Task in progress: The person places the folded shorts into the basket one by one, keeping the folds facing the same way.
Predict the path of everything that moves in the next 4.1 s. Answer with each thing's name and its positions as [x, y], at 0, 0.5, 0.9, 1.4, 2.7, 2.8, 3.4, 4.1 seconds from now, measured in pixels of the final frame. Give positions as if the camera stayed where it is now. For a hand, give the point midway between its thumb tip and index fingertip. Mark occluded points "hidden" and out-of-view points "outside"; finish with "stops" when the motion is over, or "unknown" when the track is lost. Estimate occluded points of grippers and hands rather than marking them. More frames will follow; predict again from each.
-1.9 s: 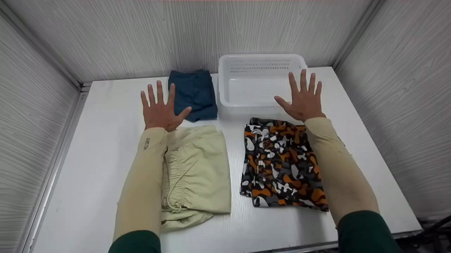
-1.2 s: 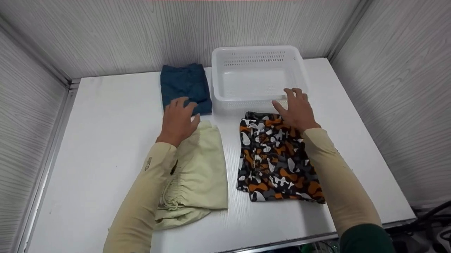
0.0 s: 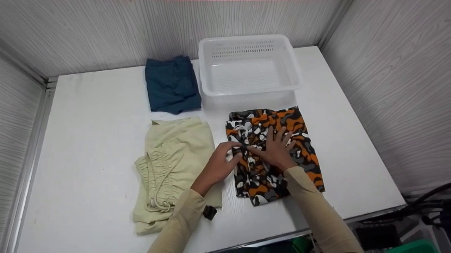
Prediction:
orange camouflage shorts: [273, 154] [273, 157] [266, 156] [258, 150] [253, 151] stops
left hand: [238, 145] [234, 134] [229, 130] [218, 135] [217, 144] [216, 144] [218, 147] [220, 149]
right hand: [258, 133] [250, 142] [243, 149] [239, 154] [285, 135] [284, 136] [277, 139] [283, 144]

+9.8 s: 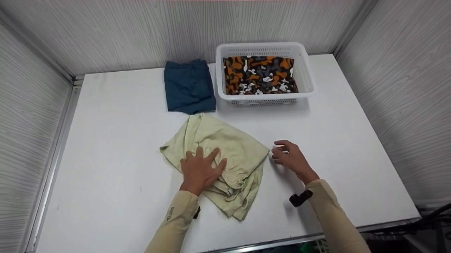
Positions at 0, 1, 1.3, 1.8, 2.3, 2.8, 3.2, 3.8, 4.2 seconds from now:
pale khaki shorts: [218, 162] [235, 155] [236, 155] [240, 156] [241, 156] [246, 157] [246, 158] [250, 151] [258, 125]
left hand: [218, 150] [225, 148] [229, 151] [212, 147] [203, 149] [217, 150] [218, 151] [219, 148] [224, 125]
right hand: [270, 143] [262, 137] [256, 139] [263, 141] [263, 142] [269, 142] [270, 146] [273, 138] [283, 114]

